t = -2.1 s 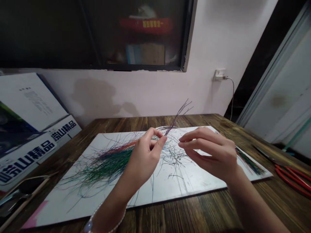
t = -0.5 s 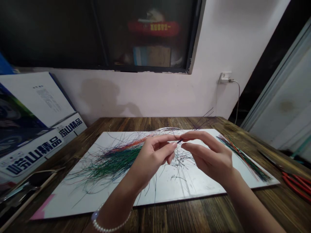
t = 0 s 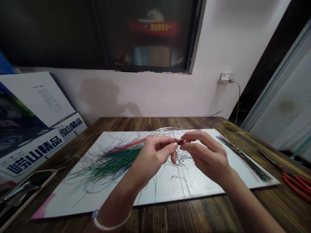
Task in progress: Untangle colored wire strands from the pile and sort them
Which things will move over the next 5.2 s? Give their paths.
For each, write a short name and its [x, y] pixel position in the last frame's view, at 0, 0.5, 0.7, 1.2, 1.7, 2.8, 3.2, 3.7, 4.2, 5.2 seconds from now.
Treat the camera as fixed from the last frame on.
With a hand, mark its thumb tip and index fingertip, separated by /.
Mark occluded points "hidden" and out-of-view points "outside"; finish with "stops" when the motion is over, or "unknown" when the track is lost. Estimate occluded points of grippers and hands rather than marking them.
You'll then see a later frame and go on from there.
bundle of purple wire strands: [180, 142] [179, 145] [180, 146] [180, 144] [177, 146] [185, 146] [185, 148] [187, 153] [187, 157] [187, 147]
left hand: [178, 143]/[180, 159] [180, 147]/[184, 158] [181, 148]/[183, 160] [178, 145]/[180, 151] [178, 143]/[177, 153] [179, 151]/[185, 153] [181, 152]/[192, 155] [186, 149]/[186, 157] [186, 155]/[189, 162] [184, 154]/[184, 154]
right hand: [191, 144]/[182, 151] [186, 147]/[181, 151] [187, 148]/[182, 150] [185, 144]/[182, 147] [189, 146]/[178, 151] [187, 146]/[190, 153] [190, 147]/[191, 152] [197, 153]/[186, 159] [195, 158]/[184, 164] [190, 147]/[193, 155]

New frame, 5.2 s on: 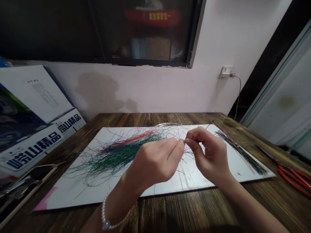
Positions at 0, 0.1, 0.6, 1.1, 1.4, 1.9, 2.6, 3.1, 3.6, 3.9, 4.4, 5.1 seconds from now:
bundle of purple wire strands: [185, 141] [184, 141] [181, 140] [181, 140] [181, 141] [182, 141] [182, 140] [178, 144] [179, 143] [183, 143] [182, 142] [182, 139]
left hand: [182, 148]/[181, 148] [182, 149]/[181, 149] [179, 144]/[180, 147] [179, 144]/[179, 149] [179, 145]/[179, 149] [176, 145]/[180, 149] [181, 144]/[178, 144] [177, 146]/[183, 152] [174, 147]/[178, 153] [179, 146]/[180, 152] [178, 145]/[181, 151] [175, 143]/[176, 147]
right hand: [188, 141]/[191, 149] [188, 141]/[190, 148] [190, 145]/[181, 145] [189, 146]/[183, 144] [188, 144]/[183, 143] [194, 143]/[182, 145] [191, 143]/[185, 144] [192, 147]/[180, 147] [193, 147]/[180, 148] [195, 146]/[185, 150] [190, 143]/[183, 147] [191, 141]/[187, 141]

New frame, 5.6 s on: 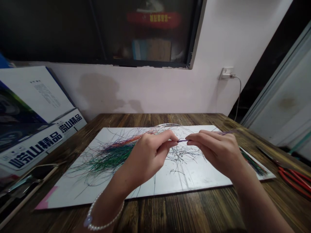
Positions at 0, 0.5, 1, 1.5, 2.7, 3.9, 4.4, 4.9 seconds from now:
bundle of purple wire strands: [184, 140] [185, 140] [188, 137] [180, 136] [184, 146] [183, 149] stops
left hand: [173, 142]/[177, 148] [172, 142]/[171, 154] [170, 141]/[169, 151] [174, 141]/[174, 146] [181, 147]/[179, 157] [182, 154]/[176, 157] [177, 151]/[175, 158] [180, 152]/[182, 162]
right hand: [190, 141]/[188, 140] [197, 142]/[192, 140] [205, 135]/[197, 131] [187, 143]/[179, 136] [196, 149]/[184, 153] [193, 151]/[186, 155] [189, 151]/[185, 156] [192, 153]/[182, 156]

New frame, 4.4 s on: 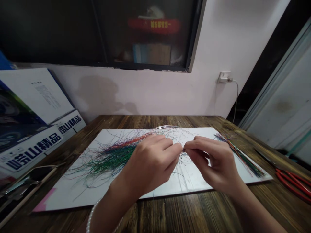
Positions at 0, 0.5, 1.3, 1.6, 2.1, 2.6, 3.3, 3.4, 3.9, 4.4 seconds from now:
left hand: [177, 151]/[175, 158] [179, 153]/[182, 163] [181, 151]/[186, 156] [181, 150]/[186, 157] [181, 150]/[186, 154] [179, 153]/[189, 158] [183, 156]/[178, 163] [179, 152]/[176, 161] [177, 149]/[175, 157] [181, 150]/[184, 157]
right hand: [189, 152]/[185, 157] [191, 153]/[182, 157] [191, 152]/[189, 162] [191, 152]/[191, 162] [190, 152]/[190, 161] [187, 150]/[188, 159] [191, 155]/[185, 159] [189, 154]/[186, 160] [186, 152]/[185, 159] [192, 153]/[186, 157]

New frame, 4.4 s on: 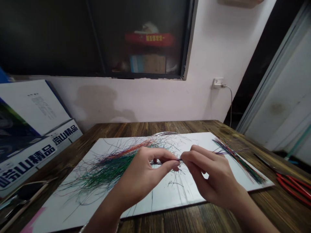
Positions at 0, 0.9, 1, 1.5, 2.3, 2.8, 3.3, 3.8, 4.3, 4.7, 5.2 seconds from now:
bundle of purple wire strands: [180, 159] [187, 161] [187, 161] [189, 160] [190, 160] [186, 166] [188, 168] [186, 166] [187, 166] [187, 166] [191, 161]
left hand: [178, 161]/[181, 169] [183, 164]/[188, 168] [183, 164]/[189, 168] [185, 160]/[190, 163] [192, 181]/[191, 172] [189, 174]/[187, 171] [181, 167]/[187, 171] [185, 170]/[184, 169] [180, 168]/[185, 170] [182, 167]/[184, 172] [185, 165]/[186, 164]
right hand: [189, 164]/[183, 168] [193, 164]/[196, 176] [192, 163]/[194, 174] [192, 160]/[194, 170] [195, 157]/[196, 167] [192, 168]/[192, 179] [193, 167]/[195, 180] [190, 164]/[196, 178] [190, 165]/[194, 178] [189, 164]/[191, 176] [200, 165]/[201, 176]

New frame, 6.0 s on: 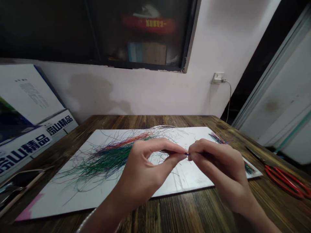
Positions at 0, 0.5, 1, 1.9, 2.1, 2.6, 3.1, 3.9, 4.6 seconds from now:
bundle of purple wire strands: [188, 154] [191, 156] [181, 148] [186, 154] [184, 153] [185, 154] [190, 155] [181, 157] [183, 155]
left hand: [185, 156]/[189, 157] [183, 156]/[195, 160] [174, 150]/[178, 153] [182, 158]/[191, 159] [183, 156]/[186, 160] [180, 155]/[186, 159] [180, 163]/[189, 158] [176, 156]/[179, 172] [181, 158]/[189, 162]
right hand: [195, 155]/[197, 169] [191, 154]/[196, 169] [191, 157]/[184, 148] [195, 154]/[188, 154] [195, 154]/[187, 156] [189, 154]/[188, 157] [192, 154]/[194, 159] [189, 153]/[186, 161] [188, 157]/[188, 162]

